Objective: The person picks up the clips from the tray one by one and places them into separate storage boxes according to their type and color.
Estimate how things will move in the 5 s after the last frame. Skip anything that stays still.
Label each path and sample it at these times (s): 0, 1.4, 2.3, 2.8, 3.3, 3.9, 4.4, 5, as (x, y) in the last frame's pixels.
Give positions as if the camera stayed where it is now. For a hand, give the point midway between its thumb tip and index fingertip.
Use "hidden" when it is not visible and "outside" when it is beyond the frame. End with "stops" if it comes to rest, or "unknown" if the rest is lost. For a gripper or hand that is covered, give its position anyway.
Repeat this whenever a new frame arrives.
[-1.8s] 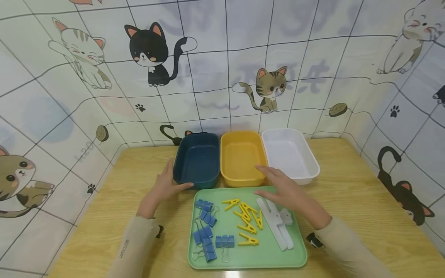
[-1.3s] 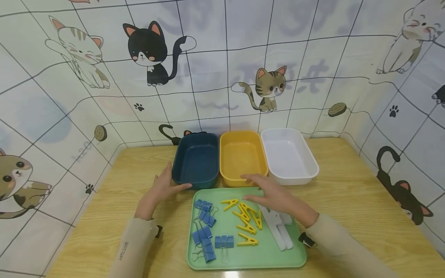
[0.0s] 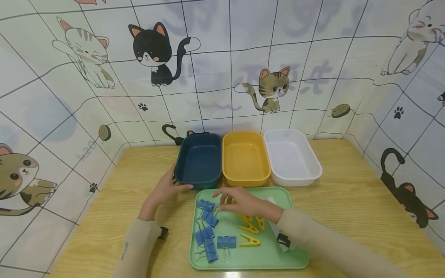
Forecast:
small blue binder clip: (210, 219) (211, 217) (213, 207) (211, 197) (210, 184) (208, 172) (205, 164) (206, 156)
right hand: (218, 204) (216, 210) (217, 199) (217, 190) (217, 179) (216, 168) (212, 160) (213, 152)

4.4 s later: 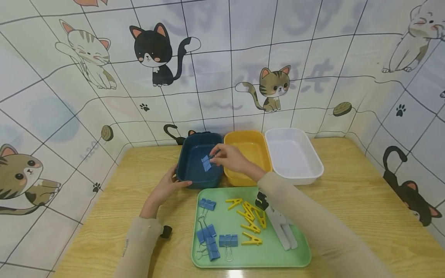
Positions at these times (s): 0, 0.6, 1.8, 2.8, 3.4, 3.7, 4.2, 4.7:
small blue binder clip: (207, 163) (207, 155) (204, 152) (208, 156) stops
right hand: (213, 159) (214, 151) (210, 149) (216, 150) (215, 164) (216, 174) (216, 189) (216, 198)

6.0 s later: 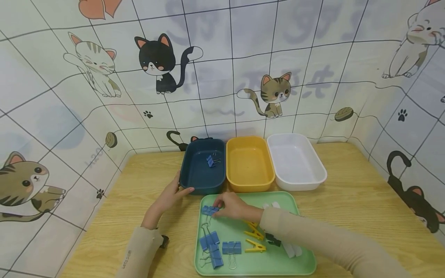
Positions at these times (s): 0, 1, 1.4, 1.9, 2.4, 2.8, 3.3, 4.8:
small blue binder clip: (211, 211) (210, 206) (210, 199) (209, 189) (208, 180) (206, 173) (207, 166) (207, 160)
right hand: (216, 214) (215, 208) (216, 201) (215, 192) (214, 182) (213, 175) (214, 168) (214, 160)

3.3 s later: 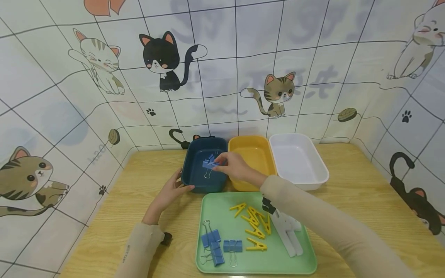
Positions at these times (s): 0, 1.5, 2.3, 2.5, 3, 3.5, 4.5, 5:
small blue binder clip: (209, 164) (209, 159) (208, 159) (208, 159) (216, 172) stops
right hand: (216, 166) (216, 159) (215, 160) (214, 160) (215, 158) (218, 159) (222, 176) (223, 186)

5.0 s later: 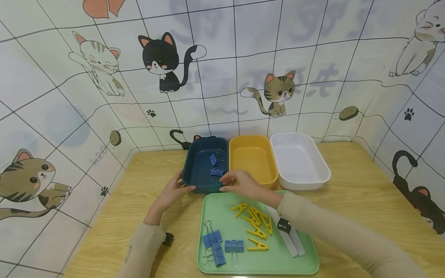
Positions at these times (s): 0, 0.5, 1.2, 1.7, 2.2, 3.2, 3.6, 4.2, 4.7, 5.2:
right hand: (223, 186) (219, 199) (214, 214) (214, 227) (219, 234) stops

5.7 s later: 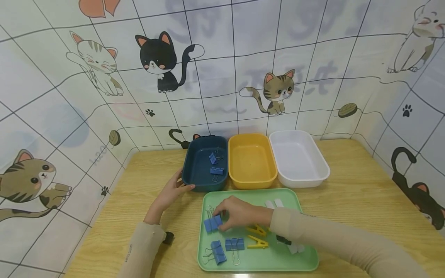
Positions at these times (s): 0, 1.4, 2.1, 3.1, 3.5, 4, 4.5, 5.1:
large blue binder clip: (213, 224) (214, 199) (214, 187) (211, 174) (210, 167) (211, 163) (213, 159) (210, 154)
right hand: (218, 225) (220, 202) (220, 190) (216, 175) (216, 170) (216, 166) (217, 161) (216, 155)

